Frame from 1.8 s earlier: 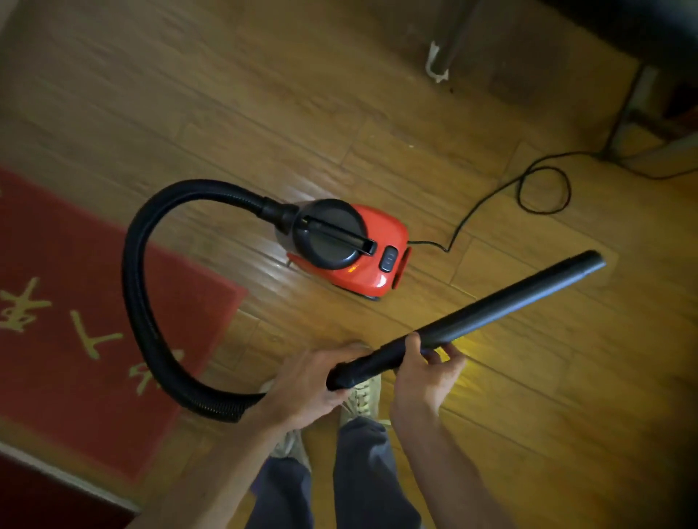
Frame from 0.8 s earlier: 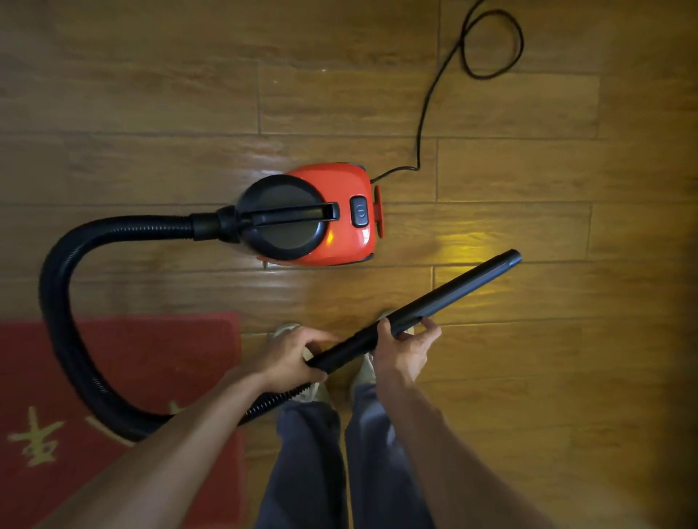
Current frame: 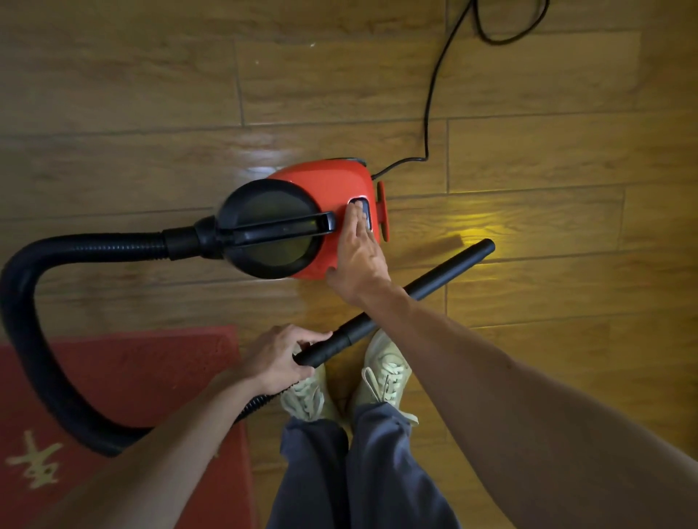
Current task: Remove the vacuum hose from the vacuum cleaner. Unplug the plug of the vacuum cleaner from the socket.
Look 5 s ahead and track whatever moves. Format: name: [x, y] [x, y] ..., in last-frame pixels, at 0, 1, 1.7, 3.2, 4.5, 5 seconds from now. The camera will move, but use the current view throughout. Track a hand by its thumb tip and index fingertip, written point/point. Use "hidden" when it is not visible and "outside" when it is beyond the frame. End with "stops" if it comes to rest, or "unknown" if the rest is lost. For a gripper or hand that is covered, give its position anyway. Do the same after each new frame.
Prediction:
black vacuum hose with tube: [109, 438] [161, 432] [249, 368] hidden hidden hidden
left hand: [314, 365]/[334, 326] [323, 369]/[358, 343] [358, 326]/[373, 300] unknown
right hand: [333, 268]/[357, 198] [381, 324]/[384, 330] [408, 297]/[410, 304] unknown

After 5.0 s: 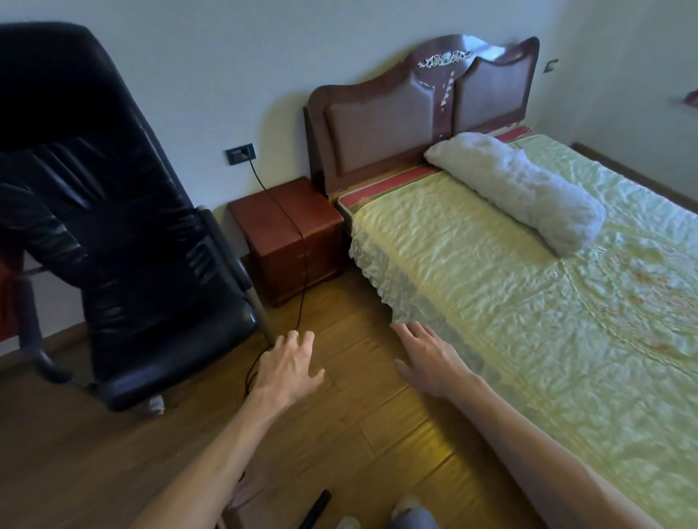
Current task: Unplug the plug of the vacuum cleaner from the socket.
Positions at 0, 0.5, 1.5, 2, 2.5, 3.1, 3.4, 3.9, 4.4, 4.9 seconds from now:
black power plug with cord: [245, 154] [245, 154] [245, 154] [245, 154] [245, 154] [246, 153] [246, 153] [246, 151] [246, 152] [256, 165]
left hand: [327, 364]/[311, 328] [345, 269]/[327, 249] [283, 178]/[266, 169] [266, 167]/[250, 158] [258, 167]/[245, 164] [259, 173]/[257, 175] [259, 173]/[260, 175] [258, 174]/[259, 173] [256, 172]/[257, 170] [269, 190]/[269, 188]
right hand: [394, 359]/[394, 320] [392, 259]/[386, 232] [310, 166]/[303, 149] [287, 144]/[281, 131] [264, 141]/[263, 137] [243, 153]/[249, 158] [243, 153]/[250, 156] [244, 153]/[252, 153] [244, 151]/[251, 154] [253, 165]/[259, 168]

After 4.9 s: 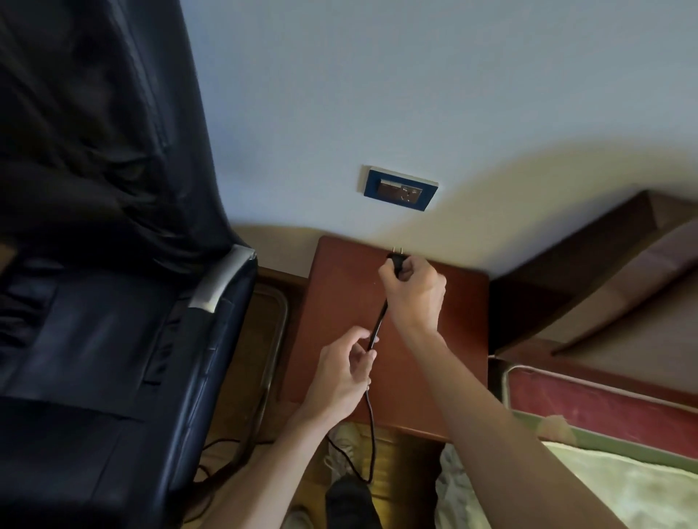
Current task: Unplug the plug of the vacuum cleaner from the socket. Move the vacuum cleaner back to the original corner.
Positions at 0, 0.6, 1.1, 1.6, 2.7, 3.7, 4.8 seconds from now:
black power plug with cord: [398, 262] [366, 308] [284, 480] hidden hidden hidden outside
left hand: [373, 350]/[378, 342] [332, 477]/[332, 440] outside outside unknown
right hand: [390, 262]/[397, 280] [350, 313]/[361, 343] [263, 475]/[285, 499] unknown

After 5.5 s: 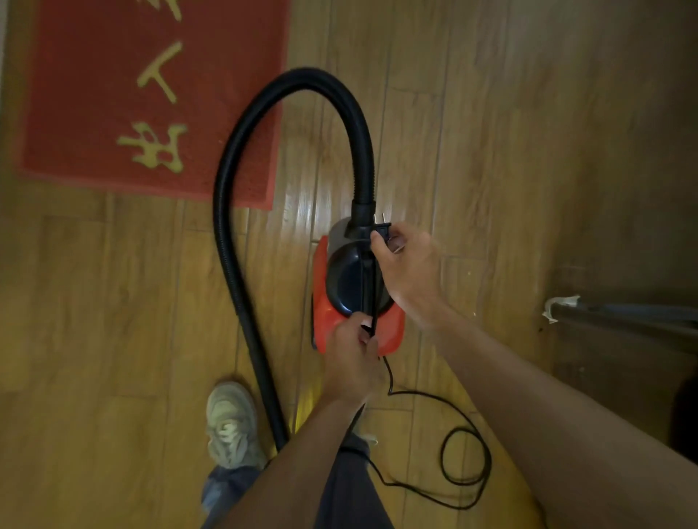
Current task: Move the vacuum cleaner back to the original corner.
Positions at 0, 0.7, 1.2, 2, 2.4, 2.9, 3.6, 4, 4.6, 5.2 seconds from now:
red canister vacuum cleaner: [356, 288] [356, 288] [354, 290] [354, 289] [354, 291] [334, 299] [238, 257] hidden hidden hidden
black vacuum hose with tube: [222, 213] [222, 213] [222, 213] [225, 240] [221, 227] [142, 197] hidden hidden hidden hidden
black power plug with cord: [381, 231] [369, 243] [367, 246] [361, 246] [364, 247] [343, 257] hidden hidden hidden hidden
left hand: [372, 336]/[381, 331] [365, 332]/[358, 333] [322, 328]/[304, 331] [254, 310]/[231, 299] [248, 302]/[228, 289] [192, 297]/[154, 278] unknown
right hand: [376, 230]/[378, 242] [364, 242]/[363, 254] [363, 245]/[367, 249] [359, 246]/[357, 239] [352, 247]/[364, 240] [328, 258]/[339, 247] unknown

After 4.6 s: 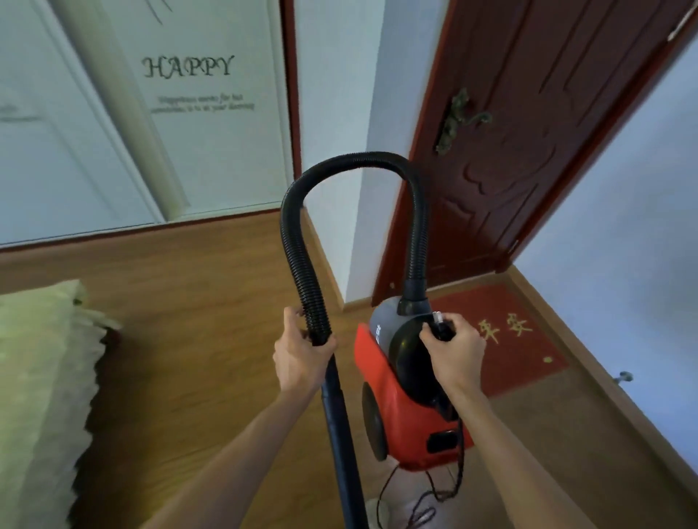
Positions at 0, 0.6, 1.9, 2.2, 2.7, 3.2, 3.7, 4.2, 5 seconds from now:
red canister vacuum cleaner: [407, 384] [213, 365] [5, 177] outside outside outside outside outside outside
black vacuum hose with tube: [292, 242] outside outside outside outside outside outside outside outside
black power plug with cord: [441, 327] [231, 279] outside outside outside outside outside outside outside
left hand: [332, 334]/[306, 315] [96, 342]/[42, 332] outside outside outside outside outside outside outside
right hand: [424, 326]/[431, 319] [211, 283]/[220, 277] outside outside outside outside outside outside outside

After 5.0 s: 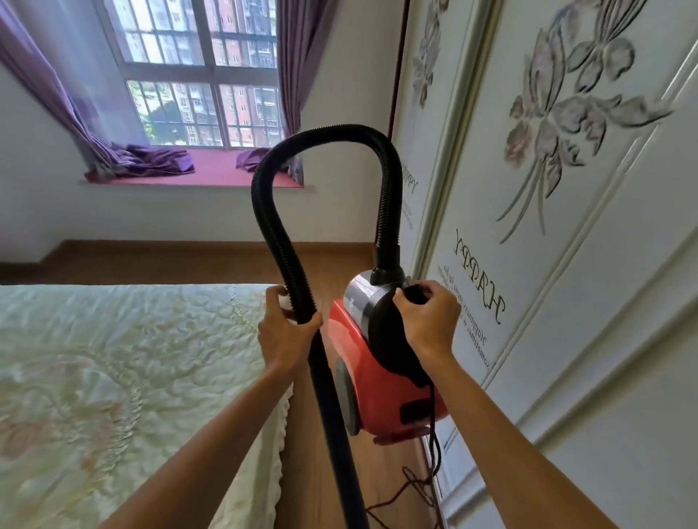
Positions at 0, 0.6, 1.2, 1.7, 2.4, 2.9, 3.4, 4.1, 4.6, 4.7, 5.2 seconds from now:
red canister vacuum cleaner: [384, 360] [358, 256] [356, 211] [360, 192] [350, 190] [351, 203] [354, 218] [351, 246] [349, 259] stops
black vacuum hose with tube: [269, 227] [285, 176] [299, 152] [310, 146] [317, 154] [322, 174] [327, 197] [327, 230] [328, 242] [328, 244] [330, 252]
black power plug with cord: [414, 293] [382, 217] [374, 182] [372, 171] [364, 178] [363, 194] [363, 212] [360, 239] [357, 253] stops
left hand: [321, 310]/[294, 292] [316, 233]/[298, 219] [323, 198]/[309, 187] [328, 180]/[317, 171] [328, 180]/[319, 173] [329, 194]/[322, 189] [337, 215]/[331, 210] [335, 248]/[330, 243] [334, 262]/[329, 257] [334, 264]/[330, 259] [335, 271]/[331, 267]
right hand: [399, 288]/[408, 284] [371, 212]/[376, 212] [366, 178]/[370, 179] [365, 169]/[369, 168] [359, 176]/[363, 176] [359, 192]/[362, 193] [360, 211]/[362, 210] [357, 239]/[359, 237] [353, 252]/[356, 250] stops

